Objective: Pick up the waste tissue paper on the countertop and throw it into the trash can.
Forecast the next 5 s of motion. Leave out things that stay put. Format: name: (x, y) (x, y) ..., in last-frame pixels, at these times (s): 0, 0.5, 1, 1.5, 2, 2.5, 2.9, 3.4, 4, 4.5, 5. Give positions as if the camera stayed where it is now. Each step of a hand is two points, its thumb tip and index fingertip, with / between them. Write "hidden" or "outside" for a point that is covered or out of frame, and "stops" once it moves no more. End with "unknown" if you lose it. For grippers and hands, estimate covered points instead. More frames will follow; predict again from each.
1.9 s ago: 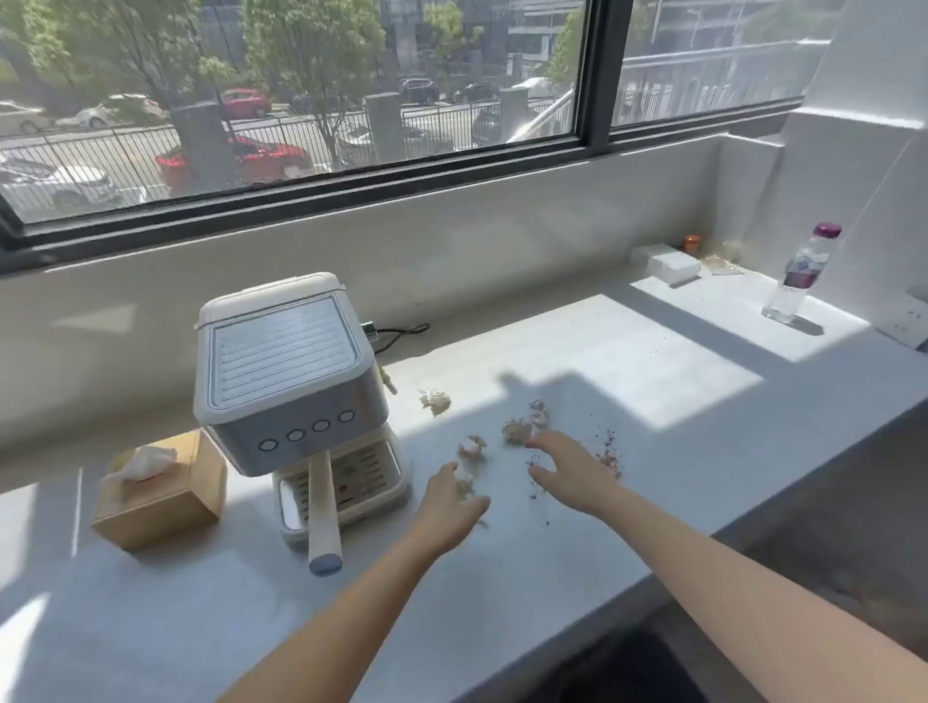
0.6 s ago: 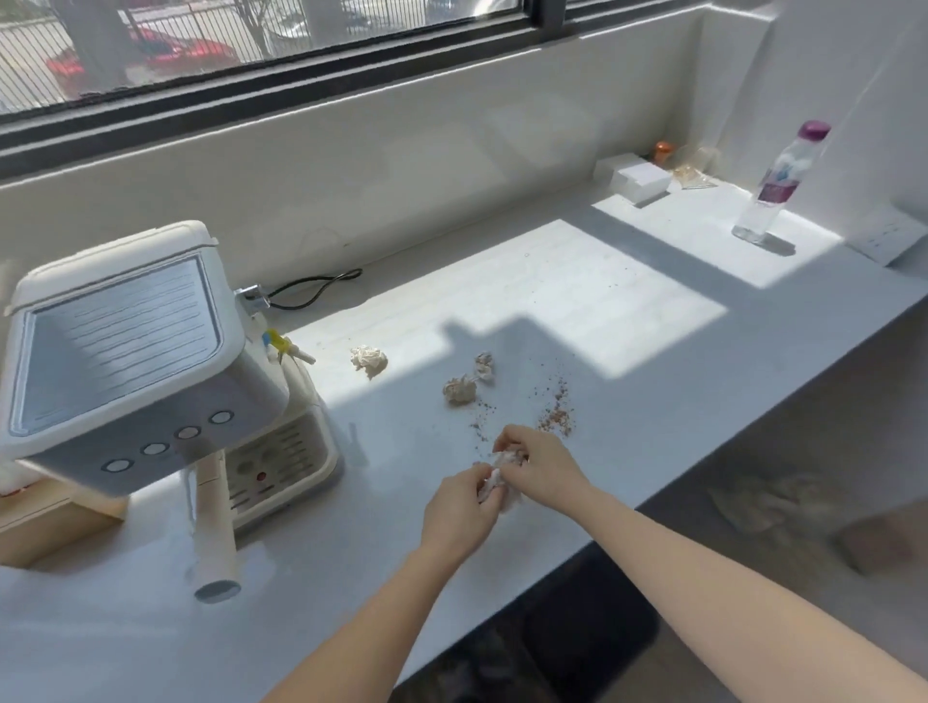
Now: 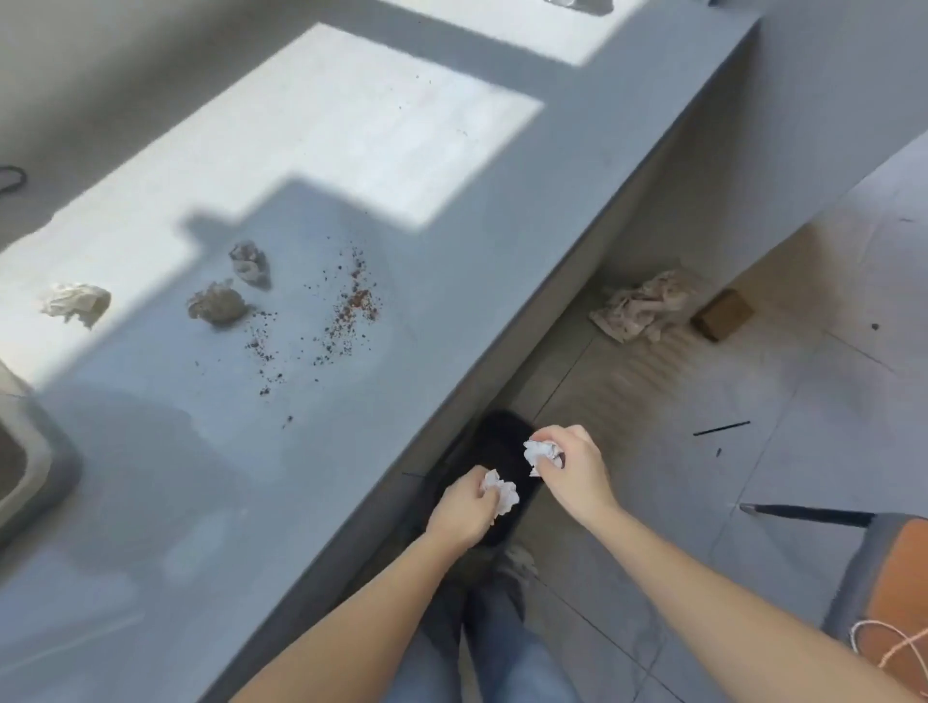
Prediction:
crumpled white tissue: (542, 454) (519, 473) hidden hidden hidden hidden hidden hidden hidden hidden hidden
crumpled white tissue: (218, 303) (218, 303) (218, 303) (218, 303) (218, 303) (224, 293) (233, 292) (347, 298) (513, 490) hidden hidden
crumpled white tissue: (249, 262) (249, 262) (249, 262) (249, 262) (249, 262) (249, 262) (255, 257) (396, 281) (557, 479) hidden hidden
left hand: (493, 487)/(495, 498) (500, 505)/(491, 495) (523, 455)/(508, 418) (505, 367)/(462, 304) (250, 318)/(195, 273) (223, 298)/(210, 275) (216, 289)/(217, 280) (350, 306)/(349, 302) (514, 501)/(509, 492) (523, 493)/(488, 456) (490, 382)/(449, 314)
right hand: (545, 458)/(528, 447) (528, 496)/(533, 465) (537, 442)/(549, 411) (511, 331)/(520, 269) (279, 288)/(259, 234) (242, 264)/(226, 238) (245, 262)/(235, 256) (390, 286)/(375, 272) (553, 484)/(547, 472) (545, 493)/(548, 463) (509, 337)/(498, 304)

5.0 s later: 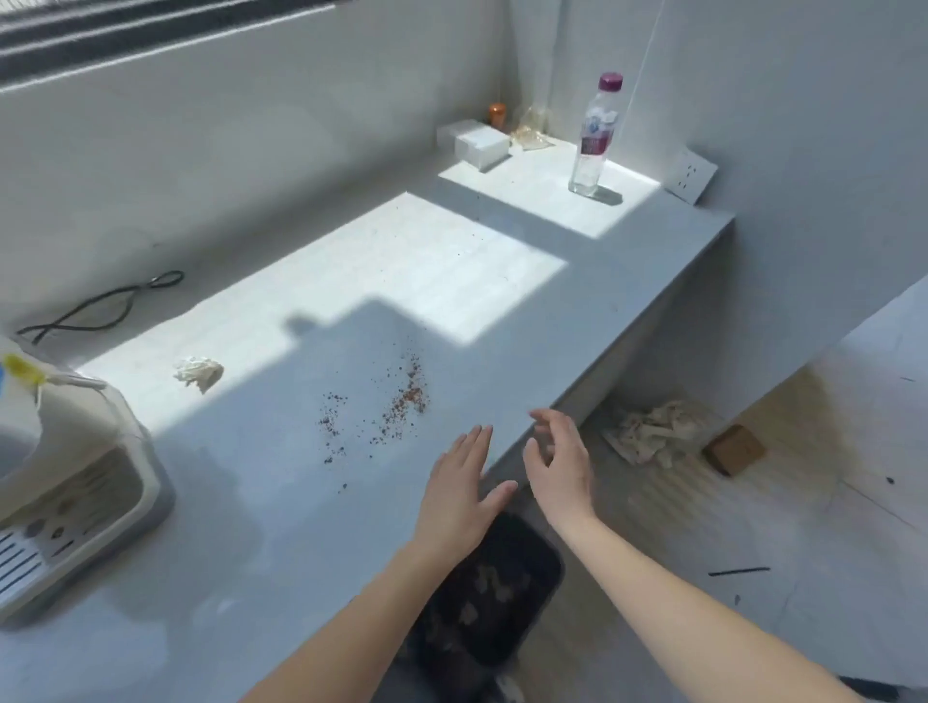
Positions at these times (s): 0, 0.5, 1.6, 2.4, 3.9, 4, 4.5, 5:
crumpled white tissue: (199, 373) (199, 373) (196, 404) (489, 409) hidden hidden hidden hidden
left hand: (513, 474)/(487, 417) (294, 420)/(247, 381) (270, 457)/(252, 427) (470, 489)/(475, 441) (494, 466)/(504, 426) (496, 465)/(501, 423) (398, 441)/(381, 388) (106, 574)/(9, 510)
right hand: (530, 440)/(524, 414) (305, 396)/(298, 358) (208, 412)/(208, 407) (485, 413)/(480, 396) (526, 485)/(544, 449) (526, 468)/(541, 427) (417, 413)/(415, 362) (108, 532)/(46, 460)

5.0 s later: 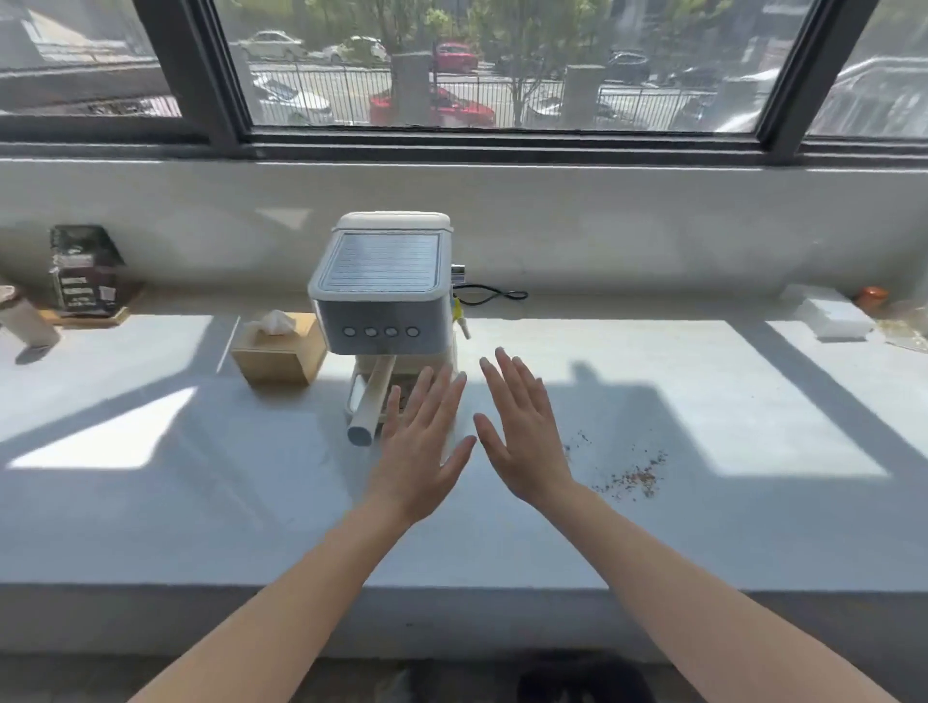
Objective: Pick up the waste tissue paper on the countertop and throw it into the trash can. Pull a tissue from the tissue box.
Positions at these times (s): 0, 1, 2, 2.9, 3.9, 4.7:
white tissue sheet: (274, 322) (274, 322) (229, 273) (271, 351) (256, 352) (221, 328)
left hand: (471, 432)/(462, 372) (224, 329)/(225, 302) (216, 231)/(227, 244) (260, 321)/(266, 322) (238, 338)/(238, 335) (212, 316)/(223, 327)
right hand: (479, 413)/(484, 359) (275, 326)/(284, 308) (263, 240)/(250, 240) (294, 327)/(291, 322) (264, 330)/(272, 331) (240, 298)/(241, 299)

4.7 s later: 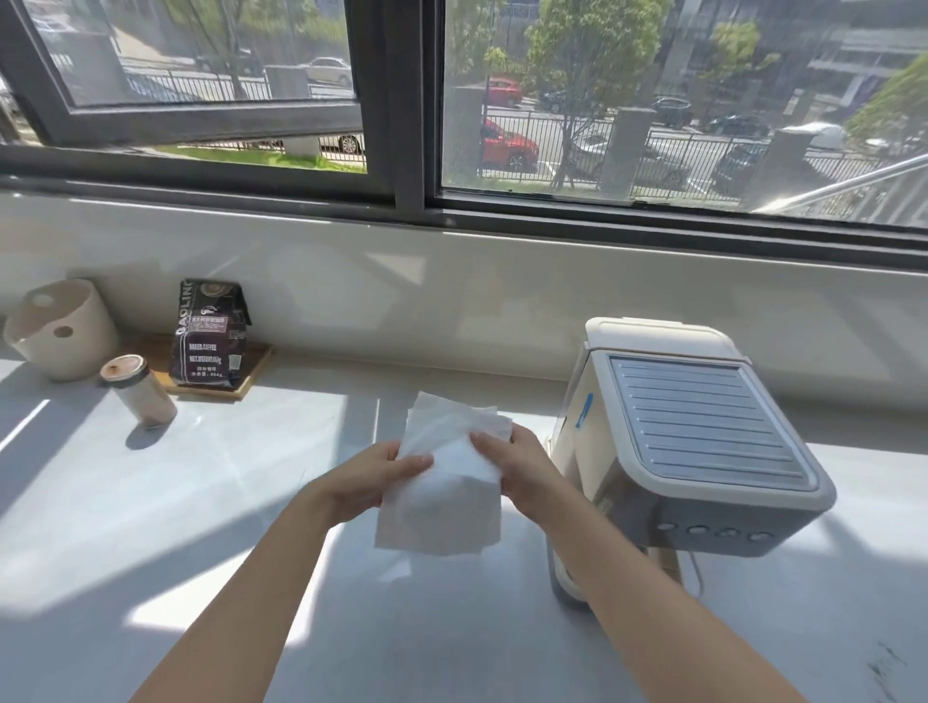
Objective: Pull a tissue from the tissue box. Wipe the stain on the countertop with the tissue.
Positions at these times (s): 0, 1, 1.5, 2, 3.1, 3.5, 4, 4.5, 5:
white tissue sheet: (447, 475) outside outside outside outside outside outside (890, 574) (898, 702)
left hand: (437, 458)/(443, 470) outside outside outside outside outside outside outside outside
right hand: (469, 433)/(462, 428) outside outside outside outside outside outside (906, 590)/(871, 559) outside

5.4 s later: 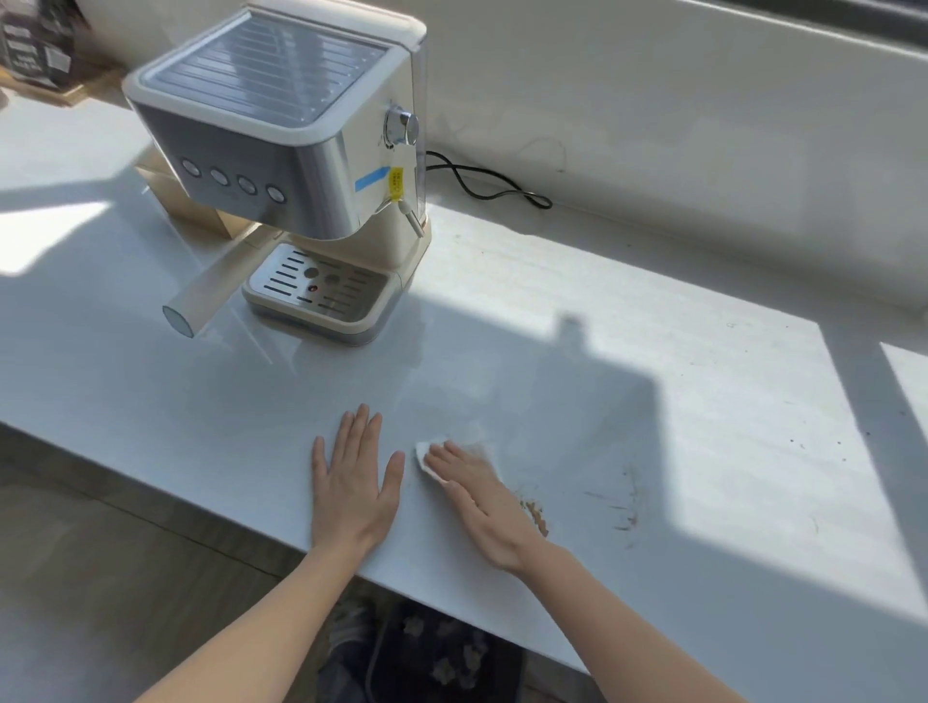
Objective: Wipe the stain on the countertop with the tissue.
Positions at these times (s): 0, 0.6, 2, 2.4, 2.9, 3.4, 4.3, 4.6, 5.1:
white tissue sheet: (447, 458) (447, 337) (419, 440) (358, 409) (379, 432) (488, 362) (513, 474) (543, 487) (621, 460)
left hand: (395, 453)/(374, 410) (393, 449)/(366, 404) (411, 428)/(431, 388) (348, 423)/(368, 373) (414, 455)/(409, 409) (510, 376)/(514, 353) (531, 512)/(544, 466) (578, 519)/(565, 467) (644, 494)/(646, 456)
right hand: (449, 476)/(428, 451) (438, 354)/(428, 333) (453, 404)/(436, 406) (626, 530)/(620, 507) (699, 562)/(729, 546) (691, 559)/(730, 544) stops

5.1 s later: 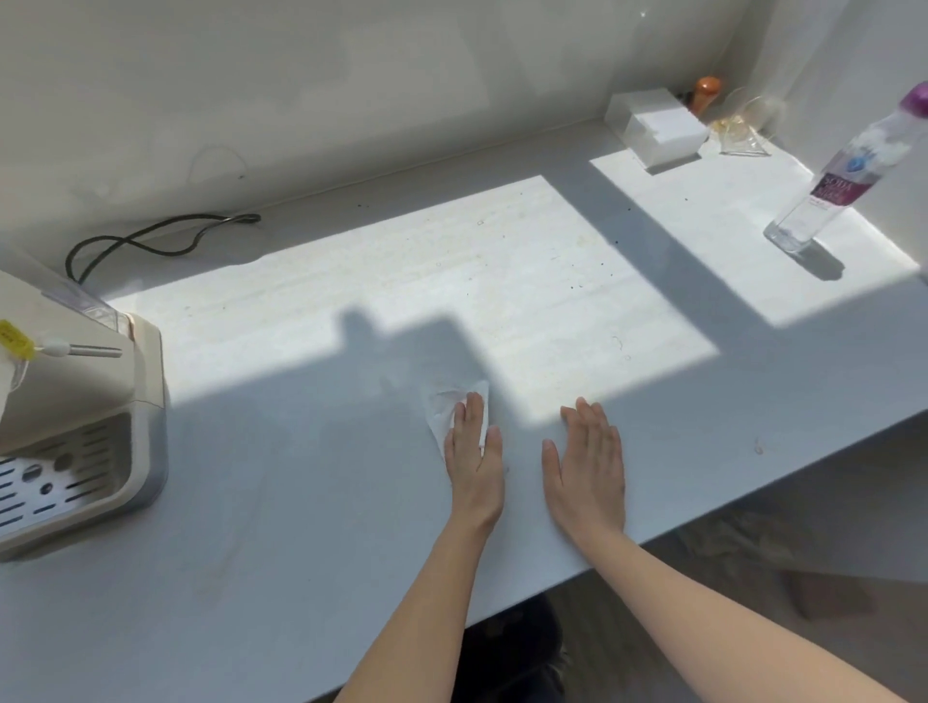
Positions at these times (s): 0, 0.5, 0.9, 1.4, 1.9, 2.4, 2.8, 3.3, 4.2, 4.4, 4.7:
white tissue sheet: (457, 410) (508, 451) (503, 553) (406, 567) (197, 650) (312, 532) (225, 549) (350, 610) (146, 645) (179, 643) (195, 656)
left hand: (488, 425)/(474, 391) (513, 464)/(531, 440) (504, 585)/(533, 552) (423, 599)/(436, 545) (194, 651)/(191, 596) (317, 538)/(313, 483) (232, 556)/(229, 502) (352, 614)/(356, 553) (114, 687)/(96, 639) (185, 681)/(160, 614) (236, 672)/(219, 615)

